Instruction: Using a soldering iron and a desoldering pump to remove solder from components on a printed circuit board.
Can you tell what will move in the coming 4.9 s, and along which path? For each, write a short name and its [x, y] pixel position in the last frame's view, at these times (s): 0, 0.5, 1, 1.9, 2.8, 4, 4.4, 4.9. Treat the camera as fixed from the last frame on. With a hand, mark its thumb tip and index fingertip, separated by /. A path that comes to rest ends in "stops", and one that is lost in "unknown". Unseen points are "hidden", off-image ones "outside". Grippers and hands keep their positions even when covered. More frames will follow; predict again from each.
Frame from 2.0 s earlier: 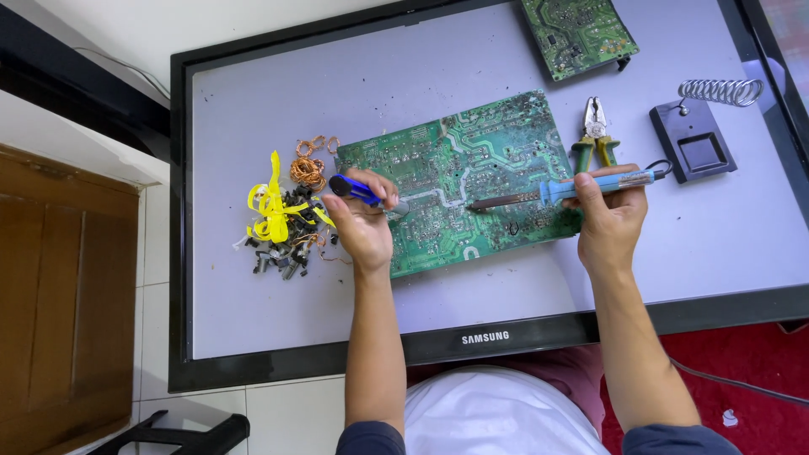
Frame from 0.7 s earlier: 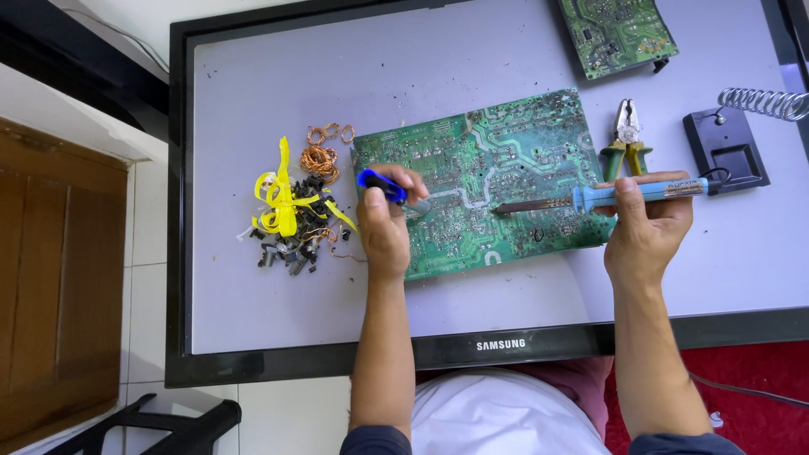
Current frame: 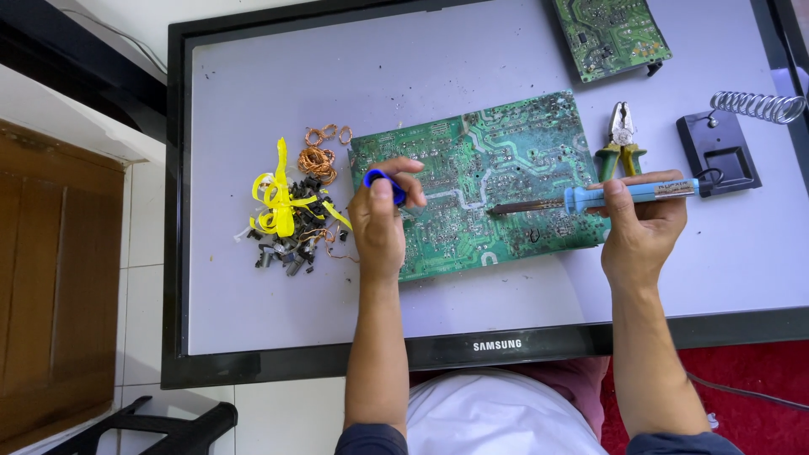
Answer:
light blue soldering iron: [594, 198] [581, 186] [570, 174] [602, 200] [612, 208] [598, 205] stops
blue and grey desoldering pump: [391, 191] [388, 181] [386, 186] [435, 184] [453, 180] [385, 187] [385, 195] [389, 203]
left hand: [385, 182]/[418, 171] [386, 176]/[405, 163] [381, 180]/[399, 164] [462, 182]/[444, 160] [481, 180]/[478, 171] [404, 177]/[395, 167] [350, 200]/[397, 186] [359, 196]/[405, 209]
right hand: [614, 179]/[624, 185] [574, 175]/[597, 174] [556, 160]/[576, 157] [623, 185]/[634, 190] [636, 195]/[641, 199] [620, 185]/[628, 191] [621, 184]/[626, 191] [602, 193]/[619, 192]

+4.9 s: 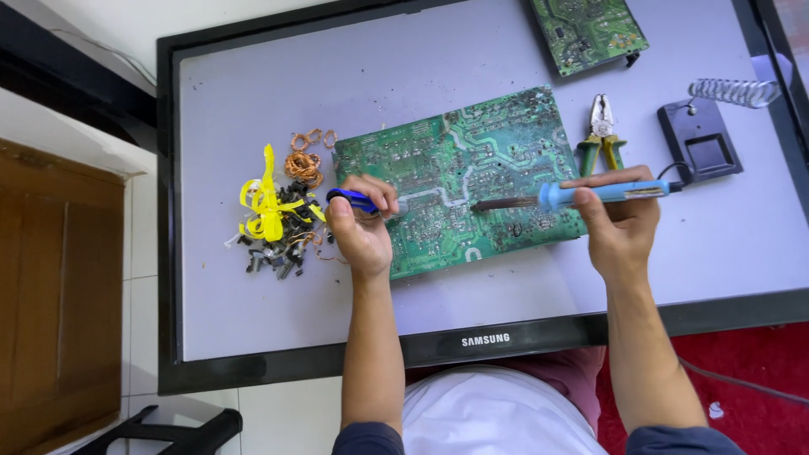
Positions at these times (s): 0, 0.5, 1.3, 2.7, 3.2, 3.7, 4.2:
light blue soldering iron: [570, 196] [537, 179] [532, 214] [578, 198] [575, 194] [571, 190] [566, 186]
blue and grey desoldering pump: [364, 203] [375, 189] [374, 183] [376, 182] [362, 188] stops
left hand: [333, 197]/[382, 209] [370, 182]/[402, 191] [369, 179]/[384, 171] [392, 171]/[382, 163] [376, 175]/[369, 167] [381, 176]/[367, 166] [383, 177]/[372, 169]
right hand: [576, 185]/[593, 183] [519, 181]/[536, 170] [511, 221]/[520, 218] [595, 181]/[600, 187] [594, 173]/[599, 181] [591, 170]/[597, 179] [571, 169]/[582, 173]

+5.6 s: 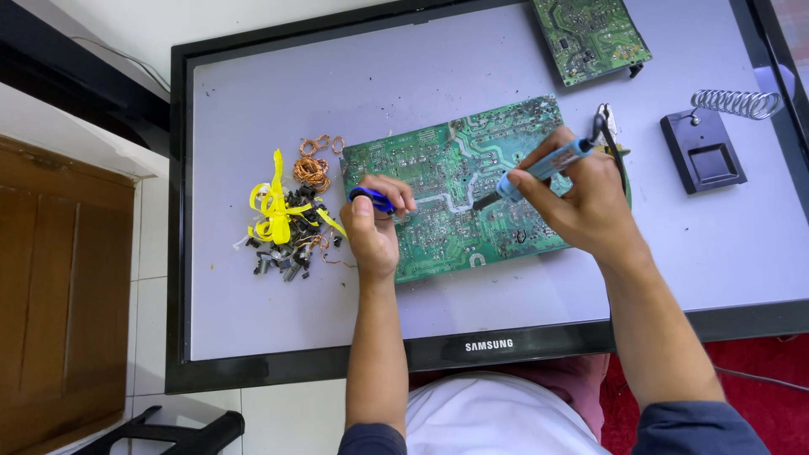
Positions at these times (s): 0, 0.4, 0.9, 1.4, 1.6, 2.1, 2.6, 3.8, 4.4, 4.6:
light blue soldering iron: [531, 174] [538, 179] [562, 181] [586, 209] [590, 211] [590, 208] [577, 204] [528, 201] [535, 191] [543, 191]
blue and grey desoldering pump: [379, 202] [387, 186] [400, 188] [444, 184] [449, 182] [452, 179] [379, 201] [393, 192] [388, 190] [383, 188]
left hand: [362, 196]/[400, 208] [391, 183]/[411, 183] [394, 184]/[413, 181] [443, 179]/[461, 178] [453, 181]/[472, 180] [474, 179]/[475, 173] [346, 199]/[397, 203] [394, 187]/[417, 188] [394, 190]/[414, 184] [381, 186]/[402, 181]
right hand: [510, 178]/[519, 170] [518, 182]/[527, 174] [560, 172]/[571, 166] [597, 197]/[603, 196] [602, 197]/[606, 198] [608, 193]/[610, 197] [596, 188]/[598, 192] [507, 203]/[514, 197] [515, 188]/[521, 185] [526, 187]/[537, 182]

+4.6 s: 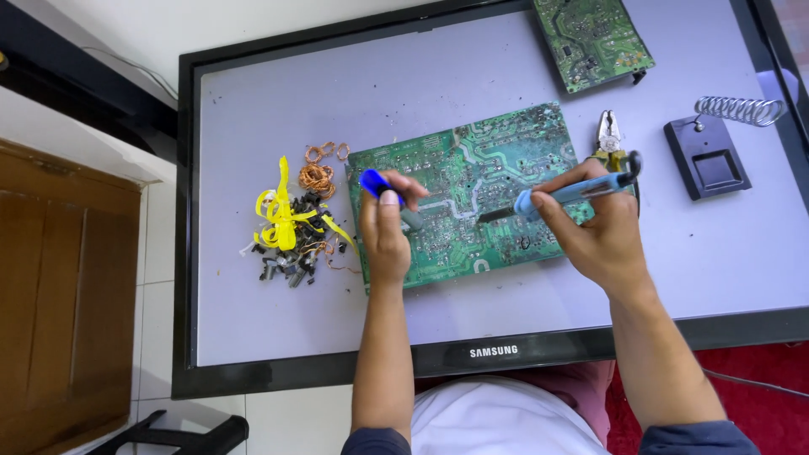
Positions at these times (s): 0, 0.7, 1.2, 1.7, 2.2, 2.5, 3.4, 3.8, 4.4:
light blue soldering iron: [549, 198] [587, 220] [595, 222] [584, 226] [582, 217] stops
blue and grey desoldering pump: [389, 196] [438, 193] [456, 192] [431, 188] [374, 212] [371, 218] [377, 218] [391, 196] [385, 192]
left hand: [388, 194]/[409, 189] [437, 192]/[452, 186] [480, 199]/[475, 184] [460, 188]/[451, 178] [330, 216]/[381, 205] [320, 224]/[383, 221] [367, 215]/[400, 227] [401, 198]/[423, 194] [392, 192]/[409, 181]
right hand: [532, 195]/[543, 189] [596, 215]/[598, 211] [601, 218]/[604, 211] [606, 223]/[594, 220] [605, 207]/[593, 207] [601, 206]/[591, 205] [601, 204]/[595, 206] [600, 211]/[597, 205] [604, 217]/[599, 209]

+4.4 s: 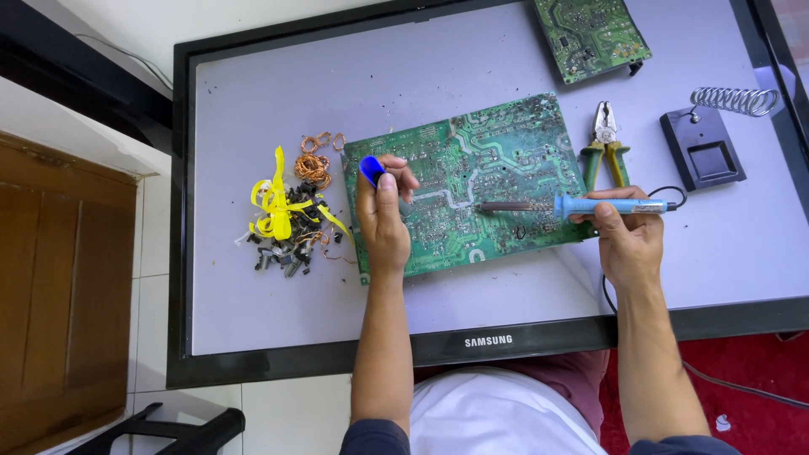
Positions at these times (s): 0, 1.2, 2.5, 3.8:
light blue soldering iron: [574, 206] [562, 203] [526, 175] [567, 202]
blue and grey desoldering pump: [380, 178] [368, 190] [371, 195] [433, 176]
left hand: [388, 178]/[404, 168] [368, 188]/[384, 179] [367, 187]/[383, 177] [438, 173]/[453, 164]
right hand: [600, 206]/[595, 199] [587, 198]/[583, 196] [527, 165]/[540, 168] [585, 192]/[587, 193]

